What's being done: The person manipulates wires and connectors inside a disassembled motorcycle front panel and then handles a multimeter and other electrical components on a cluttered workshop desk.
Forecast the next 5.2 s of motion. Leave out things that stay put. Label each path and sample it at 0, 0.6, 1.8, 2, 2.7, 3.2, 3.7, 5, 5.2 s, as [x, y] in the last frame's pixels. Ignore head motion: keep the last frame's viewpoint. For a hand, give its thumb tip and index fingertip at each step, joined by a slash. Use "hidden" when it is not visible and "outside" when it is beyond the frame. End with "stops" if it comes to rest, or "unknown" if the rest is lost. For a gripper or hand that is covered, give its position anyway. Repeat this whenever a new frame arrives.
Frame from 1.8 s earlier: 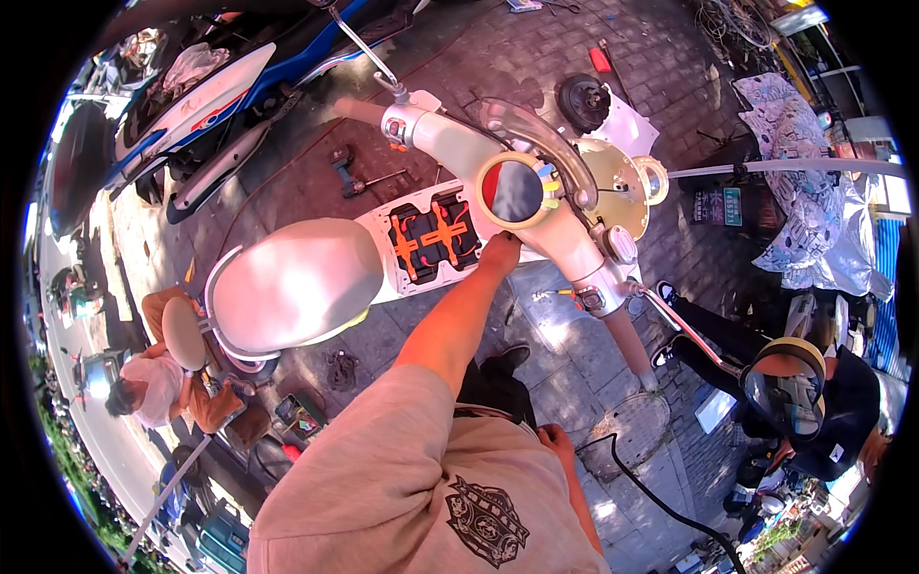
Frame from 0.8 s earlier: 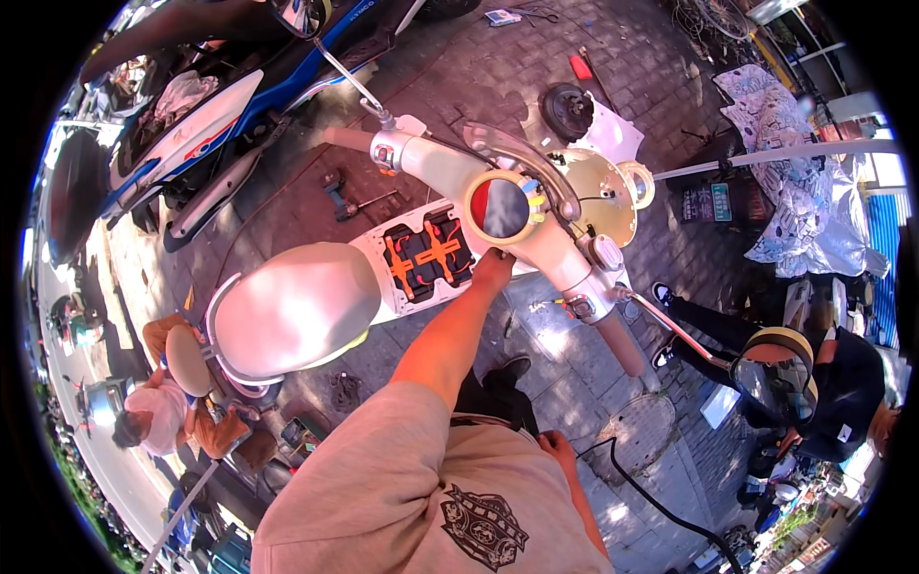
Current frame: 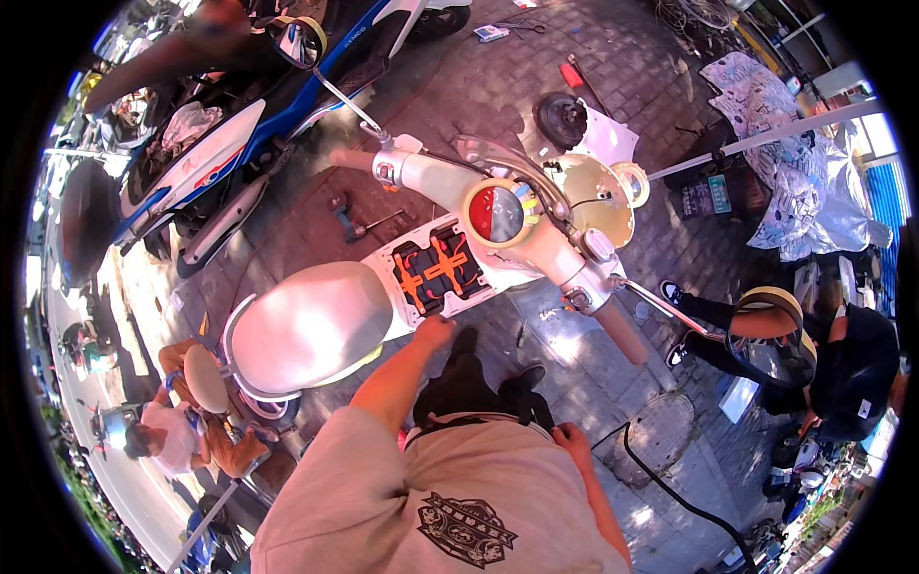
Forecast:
small scooter key: hidden hidden [466, 403] [427, 425] hidden hidden hidden hidden hidden
left hand: [455, 324]/[446, 325] [449, 367]/[443, 370] [473, 388]/[466, 395] [435, 402]/[432, 412] [531, 385]/[527, 396] [623, 355]/[611, 363] [641, 289]/[637, 303] [704, 185]/[700, 196] [706, 176]/[702, 188]
right hand: [554, 429]/[555, 430] [590, 419]/[590, 419] [616, 418]/[615, 417] [604, 414]/[604, 412] [680, 378]/[678, 378] [712, 366]/[709, 368] [722, 334]/[720, 336] [737, 146]/[737, 142] [739, 161]/[739, 146]

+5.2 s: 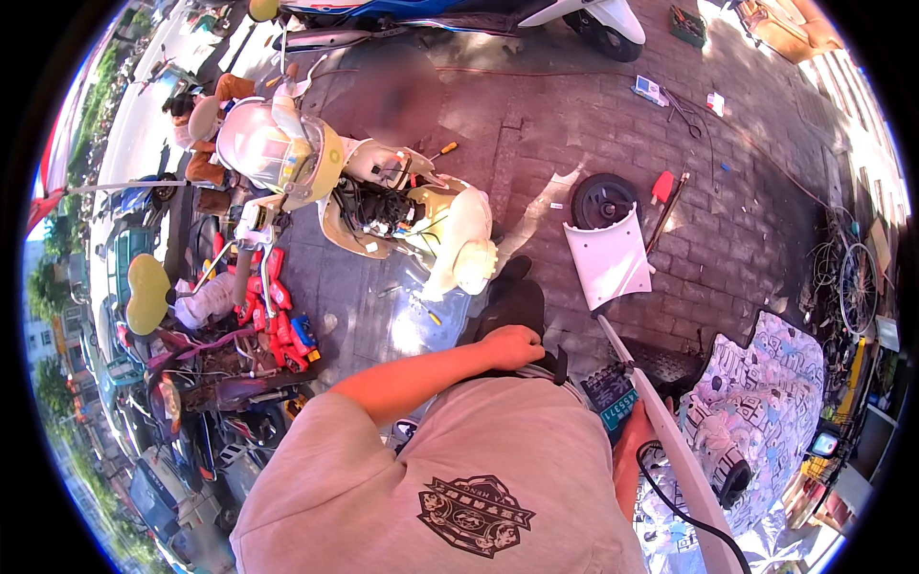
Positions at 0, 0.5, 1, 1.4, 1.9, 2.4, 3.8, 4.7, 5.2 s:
small scooter key: hidden [582, 231] hidden hidden hidden hidden hidden [840, 74] hidden
left hand: [541, 350]/[530, 353] [579, 241]/[567, 242] [536, 200]/[533, 200] [567, 152]/[554, 156] [546, 36]/[542, 40] [676, 51]/[670, 51] [837, 86]/[834, 87] [842, 77]/[839, 76] unknown
right hand: [640, 402]/[666, 395] [598, 432]/[610, 441] [559, 428]/[561, 439] [585, 355]/[575, 370] [683, 185]/[677, 198] [716, 142]/[706, 152] [845, 147]/[841, 153] [874, 146]/[873, 152] unknown

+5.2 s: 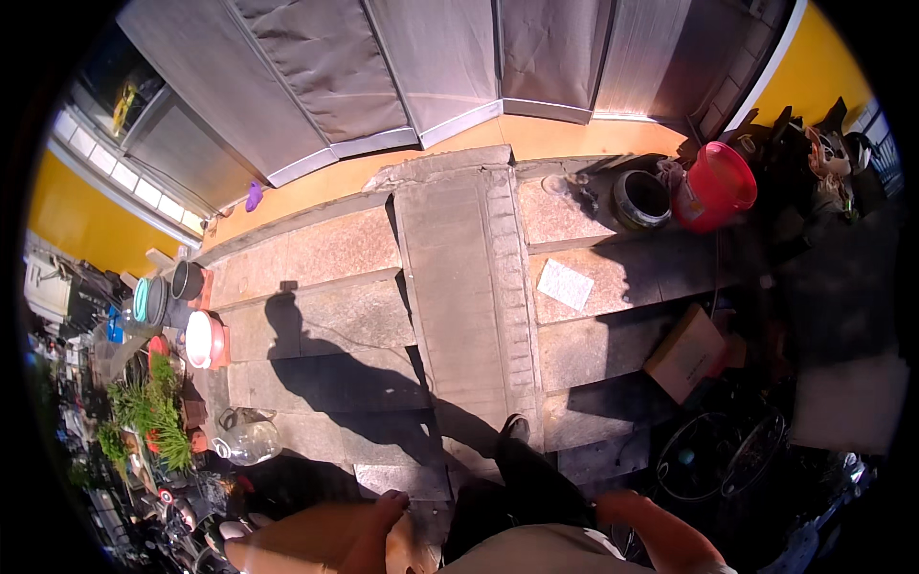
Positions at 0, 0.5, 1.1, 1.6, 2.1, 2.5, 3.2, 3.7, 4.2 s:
grey mesh door curtain panel: [333, 72] [333, 72] outside [156, 53] [141, 107] hidden hidden hidden hidden
grey mesh door curtain panel: [441, 65] [441, 65] outside outside [529, 23] hidden hidden hidden hidden
left hand: [405, 495]/[406, 499] [346, 397]/[346, 404] outside [213, 33]/[206, 37] [261, 80]/[260, 90] outside outside outside outside
right hand: [600, 516]/[599, 511] [535, 345]/[535, 342] outside outside outside outside outside outside outside

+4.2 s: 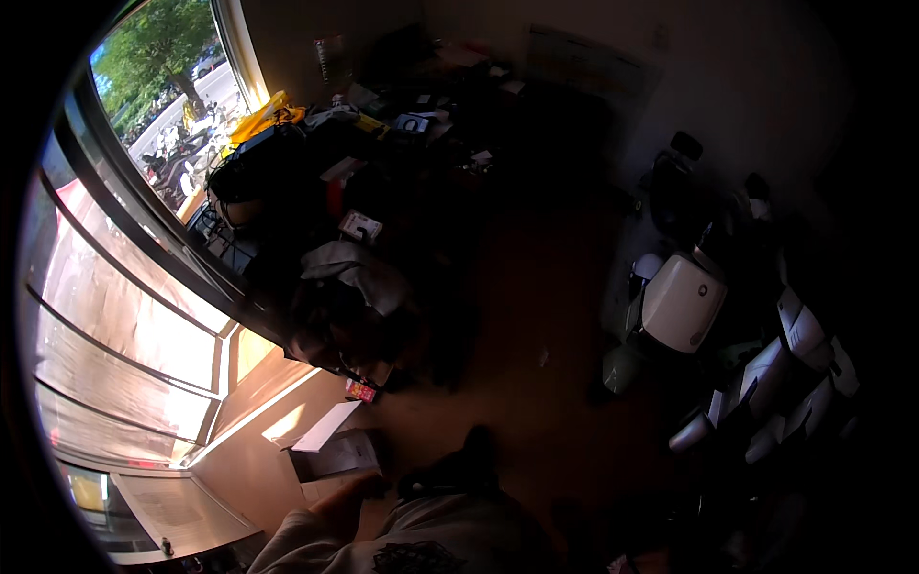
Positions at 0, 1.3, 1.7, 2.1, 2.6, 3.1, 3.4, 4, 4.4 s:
small scooter key: hidden hidden hidden hidden [544, 238] [579, 286] hidden hidden hidden
left hand: [392, 488]/[392, 487] [461, 261]/[460, 265] [456, 253]/[460, 265] [510, 271]/[518, 277] [530, 235]/[541, 239] [556, 289]/[565, 287] [547, 229]/[557, 227] [565, 190]/[572, 194] [554, 191]/[560, 192]
right hand: [558, 497]/[562, 492] [580, 258]/[580, 260] [536, 190]/[535, 193] [511, 167]/[510, 170] [510, 170]/[509, 174] [479, 103]/[477, 104] [429, 84]/[421, 76] [424, 87]/[419, 85] [427, 91]/[421, 87]

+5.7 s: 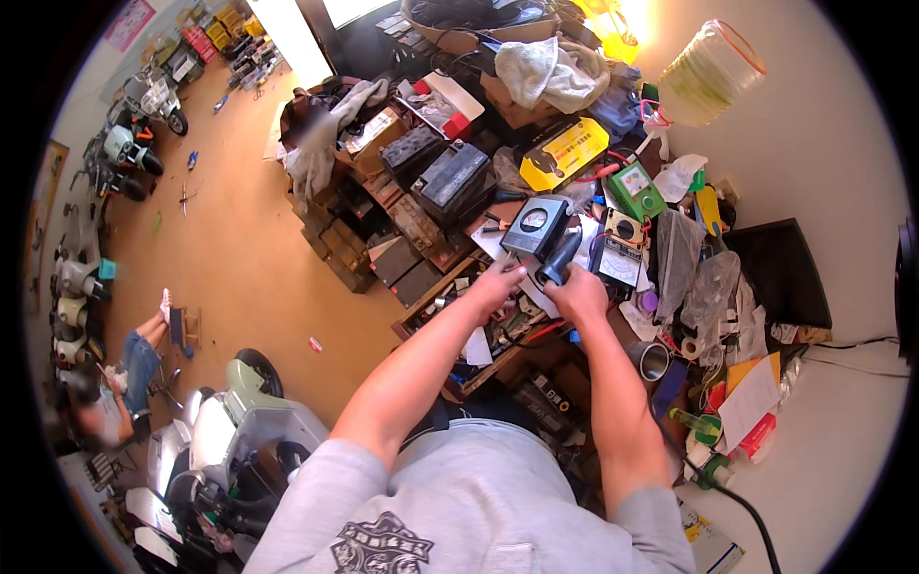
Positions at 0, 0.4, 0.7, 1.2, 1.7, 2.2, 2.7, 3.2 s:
black throttle grip with cable: [560, 257] [591, 308] [598, 351] [324, 397] [218, 348] [147, 285] [120, 202] [116, 144]
left hand: [521, 269]/[514, 265] [522, 253]/[520, 248] [508, 290]/[514, 310] [295, 391]/[275, 358] [217, 361]/[209, 352] [152, 289]/[150, 290] [122, 201]/[123, 203] [119, 147]/[120, 148]
right hand: [550, 286]/[567, 283] [589, 346]/[593, 341] [573, 424]/[581, 393] [355, 437]/[345, 418] [223, 344]/[223, 329] [139, 278]/[152, 269] [122, 192]/[124, 188] [154, 98]/[152, 101]

